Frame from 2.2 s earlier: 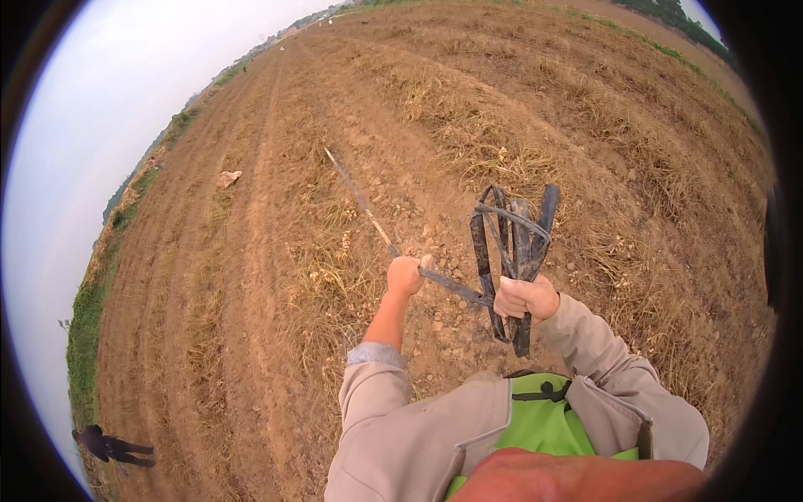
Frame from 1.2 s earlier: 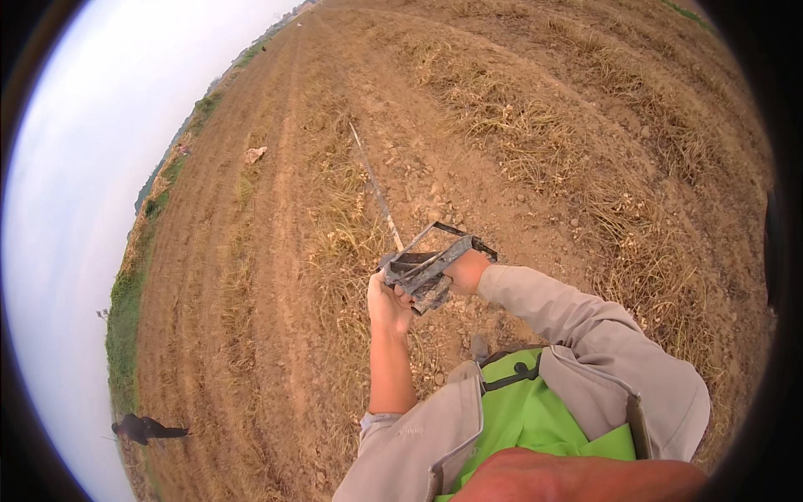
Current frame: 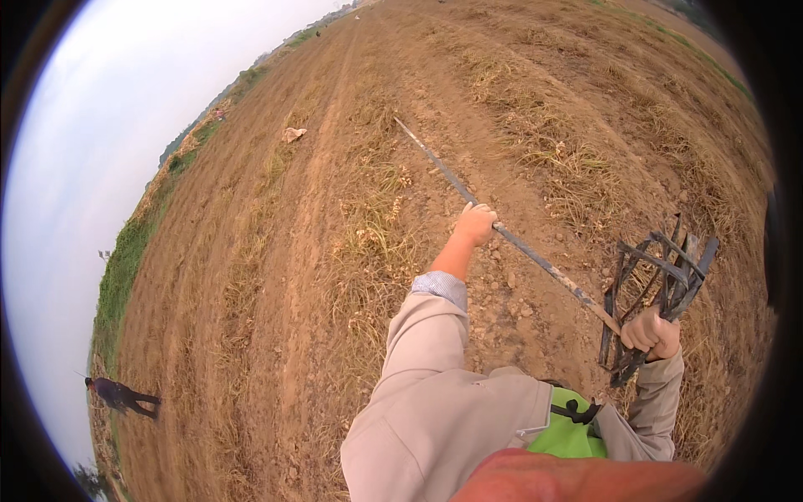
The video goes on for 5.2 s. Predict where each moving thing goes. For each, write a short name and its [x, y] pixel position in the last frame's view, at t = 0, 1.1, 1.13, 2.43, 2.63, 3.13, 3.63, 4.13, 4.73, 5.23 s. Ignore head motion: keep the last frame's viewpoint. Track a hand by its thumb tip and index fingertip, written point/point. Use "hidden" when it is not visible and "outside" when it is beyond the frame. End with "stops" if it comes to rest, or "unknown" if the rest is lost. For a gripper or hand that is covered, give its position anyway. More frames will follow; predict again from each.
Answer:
black drip irrigation tape bundle: [659, 295] [518, 282] [525, 275] [638, 332] [703, 381] [659, 312] [504, 332] [460, 301] [392, 335] [535, 281]
left hand: [500, 231]/[495, 227] [462, 321]/[470, 331] [460, 322]/[468, 331] [549, 279]/[547, 275] [556, 280]/[547, 281] [511, 314]/[506, 339] [461, 346]/[482, 354] [436, 332]/[441, 328] [384, 377]/[387, 378] [464, 346]/[465, 334]
right hand: [657, 315]/[658, 340] [513, 314]/[515, 297] [517, 306]/[519, 288] [626, 353]/[626, 372] [709, 398]/[698, 419] [629, 328]/[631, 319] [484, 364]/[480, 353] [455, 316]/[452, 306] [407, 336]/[396, 330] [519, 294]/[523, 300]

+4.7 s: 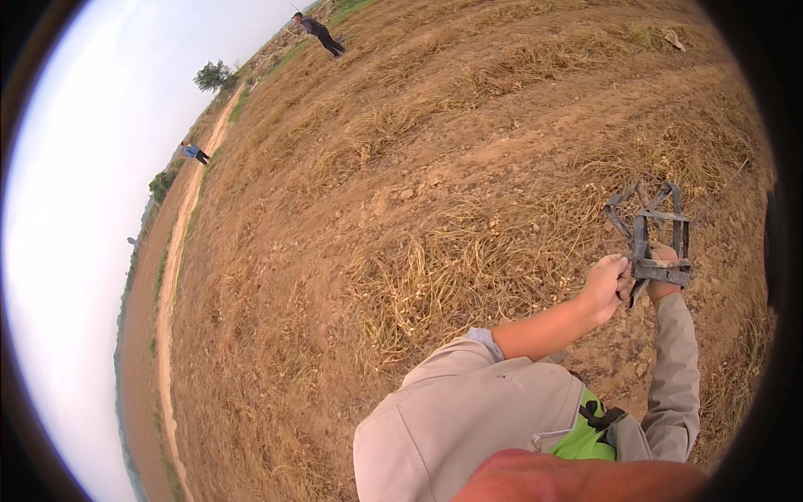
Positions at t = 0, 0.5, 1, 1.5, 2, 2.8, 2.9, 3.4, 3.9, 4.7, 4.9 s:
black drip irrigation tape bundle: [652, 248] [704, 381] outside hidden [686, 357] [691, 331] [689, 375] outside hidden [680, 298] [671, 274]
left hand: [624, 259]/[625, 262] [662, 330]/[669, 326] [679, 436]/[695, 439] [680, 366]/[669, 357] [686, 336]/[668, 361] [663, 262]/[672, 286] [674, 283]/[672, 298] [652, 437]/[665, 433] [672, 391]/[658, 377] [668, 280]/[677, 289] [655, 271]/[662, 281]
right hand: [644, 262]/[645, 248] [696, 369]/[687, 372] outside unknown

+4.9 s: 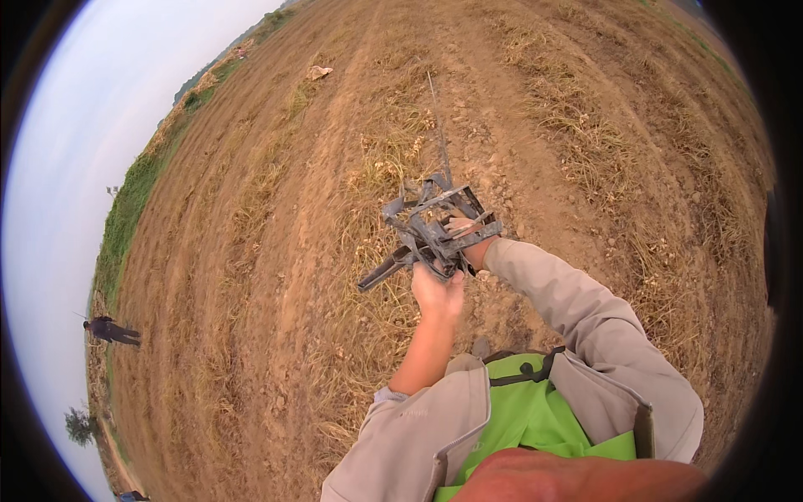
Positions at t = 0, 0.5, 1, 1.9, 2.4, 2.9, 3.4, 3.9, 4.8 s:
black drip irrigation tape bundle: [433, 235] [629, 275] [736, 403] [442, 234] [624, 263] [737, 392] [583, 236] [452, 225] hidden
left hand: [418, 254]/[429, 251] [564, 247]/[565, 229] [571, 256]/[556, 249] [433, 261]/[448, 257] [558, 241]/[555, 226] [566, 244]/[550, 240] [499, 235]/[514, 251] [448, 270]/[460, 273] [563, 239]/[552, 226]
right hand: [450, 256]/[435, 242] [624, 292]/[622, 313] [727, 423]/[712, 432] [455, 253]/[446, 239] [611, 286]/[613, 297] [728, 412]/[716, 421] [563, 256]/[577, 240] [467, 258]/[468, 233] unknown

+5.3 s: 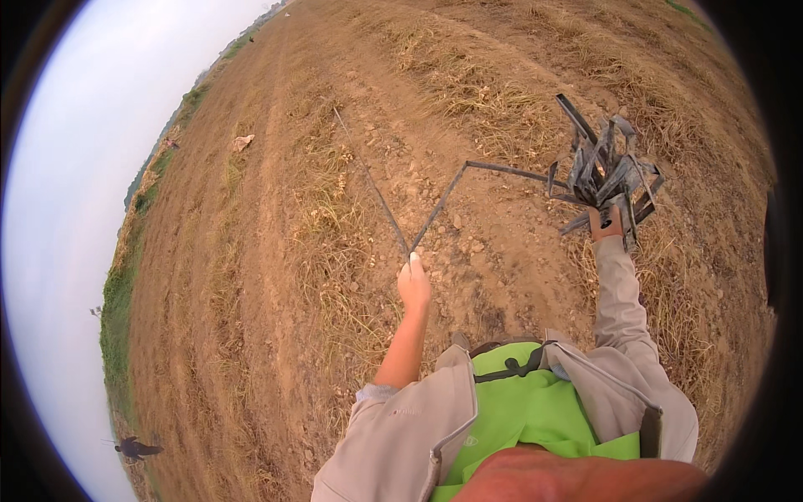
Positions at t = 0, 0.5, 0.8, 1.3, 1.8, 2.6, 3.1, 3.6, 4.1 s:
black drip irrigation tape bundle: [605, 178] [409, 247] [415, 241] [531, 207] [728, 285] [458, 232] [386, 300] [540, 261] [749, 331]
left hand: [415, 255]/[426, 263] [414, 267]/[414, 264] [406, 253]/[416, 243] [470, 252]/[468, 234] [462, 212]/[454, 210] [408, 271]/[427, 282] [384, 324]/[386, 318] [434, 312]/[416, 290] [514, 263]/[499, 234]
right hand: [592, 201]/[602, 204] [423, 268]/[417, 252] [426, 280]/[409, 256] [515, 233]/[519, 224] [725, 301]/[722, 295] [470, 249]/[473, 231] [403, 342]/[382, 322] [526, 285]/[526, 293] [750, 354]/[738, 366]

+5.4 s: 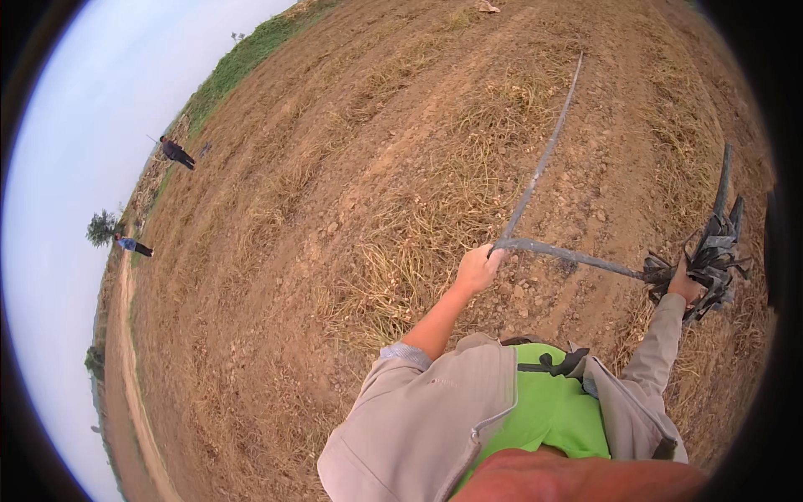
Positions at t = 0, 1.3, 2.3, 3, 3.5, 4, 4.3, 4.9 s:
black drip irrigation tape bundle: [705, 266] [617, 244] [660, 281] [594, 226] [510, 233] [551, 249] [621, 300] [622, 501]
left hand: [500, 252]/[495, 259] [452, 312]/[450, 303] [494, 293]/[494, 302] [458, 243]/[467, 235] [470, 230]/[484, 224] [524, 251]/[536, 241] [549, 284]/[555, 266] [633, 319]/[644, 308]
right hand: [684, 254]/[697, 266] [607, 248]/[625, 241] [630, 292]/[646, 287] [561, 239]/[580, 227] [482, 258]/[493, 234] [513, 268]/[526, 248] [586, 304]/[588, 291] outside/[598, 501]

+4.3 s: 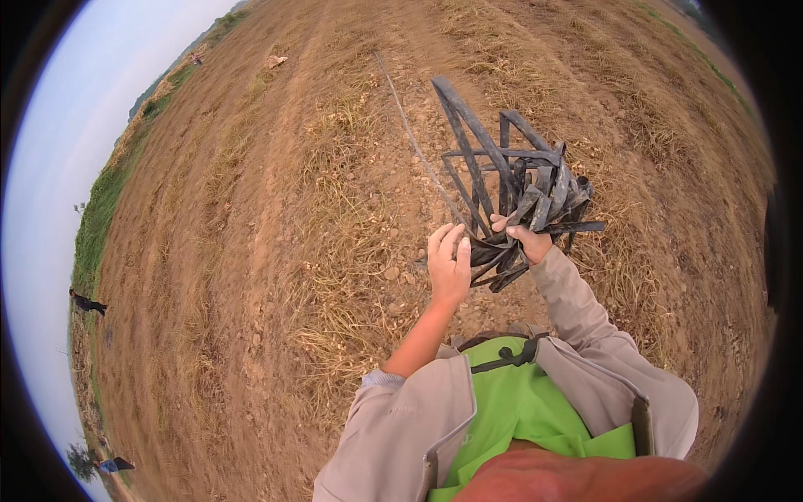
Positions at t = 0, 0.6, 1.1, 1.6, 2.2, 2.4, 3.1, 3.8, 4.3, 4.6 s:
black drip irrigation tape bundle: [533, 205] [682, 316] [743, 328] [568, 265] [383, 413] [380, 424] [681, 398] [711, 387] [499, 367] [452, 394]
left hand: [467, 242]/[461, 224] [554, 211]/[556, 196] [467, 278]/[444, 286] [431, 348]/[436, 353] [371, 459]/[376, 446] [367, 474]/[377, 469] [555, 358]/[571, 332] [523, 395]/[525, 394] [425, 445]/[433, 422] [422, 442]/[437, 420]
right hand: [508, 231]/[502, 221] [659, 345]/[663, 336] [736, 305]/[735, 309] [530, 290]/[538, 271] [398, 427]/[391, 411] [395, 431]/[388, 416] [664, 411]/[661, 397] [697, 367]/[695, 361] [483, 401]/[484, 376] [447, 408]/[443, 385]

